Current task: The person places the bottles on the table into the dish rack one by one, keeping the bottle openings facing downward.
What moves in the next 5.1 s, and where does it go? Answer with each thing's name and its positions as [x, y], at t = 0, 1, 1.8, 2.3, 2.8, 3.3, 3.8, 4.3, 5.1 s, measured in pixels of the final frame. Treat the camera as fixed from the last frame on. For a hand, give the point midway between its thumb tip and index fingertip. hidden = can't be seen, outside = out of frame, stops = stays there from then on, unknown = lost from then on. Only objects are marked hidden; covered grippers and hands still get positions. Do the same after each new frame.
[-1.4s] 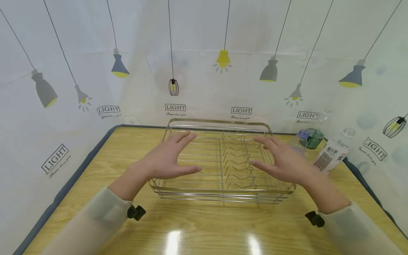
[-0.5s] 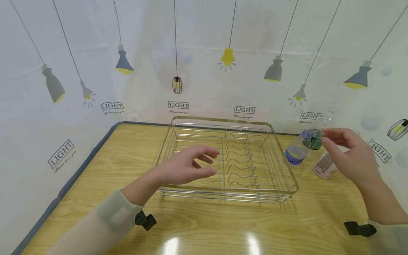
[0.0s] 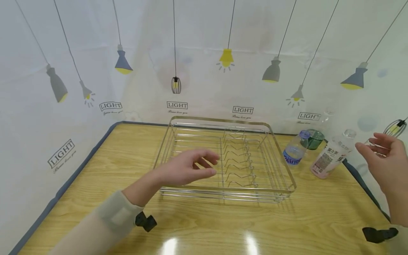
plastic tea bottle with pink and white label: [333, 154] [333, 155] [327, 143] [291, 139] [252, 147] [232, 154] [227, 152] [226, 149] [226, 152]
left hand: [218, 164] [218, 167] [218, 165] [219, 162] [225, 153] [222, 148] [218, 149] [208, 147] [209, 150]
right hand: [358, 138] [337, 149] [327, 133] [291, 132] [251, 138] [232, 150] [231, 151] [243, 149] [246, 151]

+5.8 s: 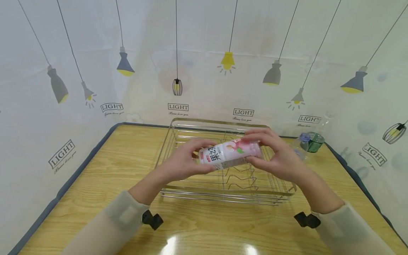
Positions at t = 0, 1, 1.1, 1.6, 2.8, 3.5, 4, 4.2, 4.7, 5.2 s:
plastic tea bottle with pink and white label: [226, 152] [221, 142] [220, 141] [218, 139] [221, 138] [222, 115] [208, 101] [203, 100] [191, 101] [183, 105]
left hand: [216, 156] [214, 149] [213, 147] [215, 145] [200, 148] [168, 153] [170, 162] stops
right hand: [244, 150] [242, 131] [241, 132] [227, 133] [225, 129] [226, 107] [214, 95] [208, 94] [196, 95] [189, 99]

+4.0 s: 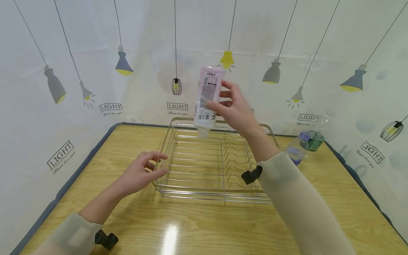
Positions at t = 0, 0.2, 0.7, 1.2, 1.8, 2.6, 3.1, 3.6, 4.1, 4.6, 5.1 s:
plastic tea bottle with pink and white label: [208, 100] [203, 99] [190, 101] [182, 104] [184, 117] [181, 124] stops
right hand: [213, 94] [208, 93] [195, 95] [188, 99] [190, 111] [187, 117] [188, 118] stops

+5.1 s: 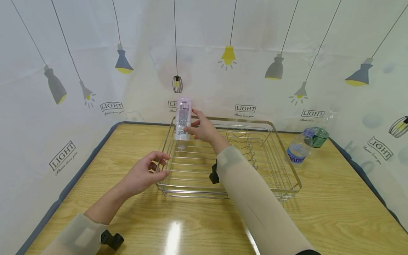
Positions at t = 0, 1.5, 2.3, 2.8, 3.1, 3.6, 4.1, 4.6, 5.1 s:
clear plastic bottle with green label: [320, 134] [320, 134] [320, 134] [320, 134] [320, 134] [320, 134] [319, 134] [321, 134] [336, 129]
right hand: [190, 119] [236, 93] [313, 109] [331, 119] [332, 123] [326, 125] [322, 124] [320, 124] [337, 118]

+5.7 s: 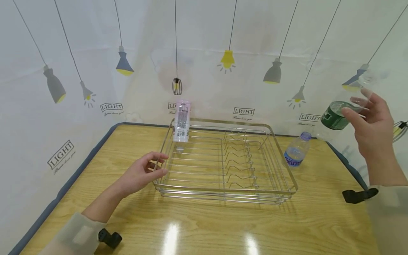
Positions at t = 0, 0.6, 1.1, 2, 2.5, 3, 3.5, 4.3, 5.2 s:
clear plastic bottle with green label: [340, 110] [295, 118] [265, 130] [244, 147] [241, 152] [239, 154] [225, 151] [224, 154] [223, 148]
left hand: [170, 163] [165, 157] [179, 146] [220, 143] [224, 150] [221, 152] [202, 147] [205, 156] [213, 151]
right hand: [344, 102] [296, 109] [262, 123] [239, 147] [235, 154] [235, 154] [248, 150] [250, 148] [250, 131]

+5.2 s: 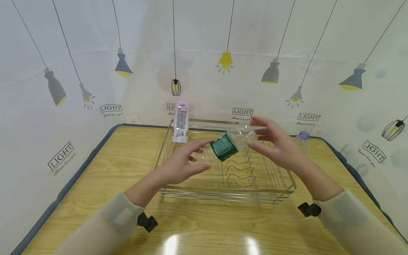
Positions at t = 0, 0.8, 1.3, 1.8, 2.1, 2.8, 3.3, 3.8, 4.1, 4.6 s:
clear plastic bottle with green label: [222, 148] [219, 142] [221, 142] [220, 142] [220, 141] [226, 135] [228, 131] [222, 120] [217, 111] [209, 103]
left hand: [212, 151] [212, 144] [215, 144] [214, 144] [210, 146] [174, 151] [167, 156] [168, 161] stops
right hand: [248, 131] [235, 133] [227, 134] [224, 136] [224, 135] [230, 129] [232, 125] [227, 114] [222, 106] [214, 99]

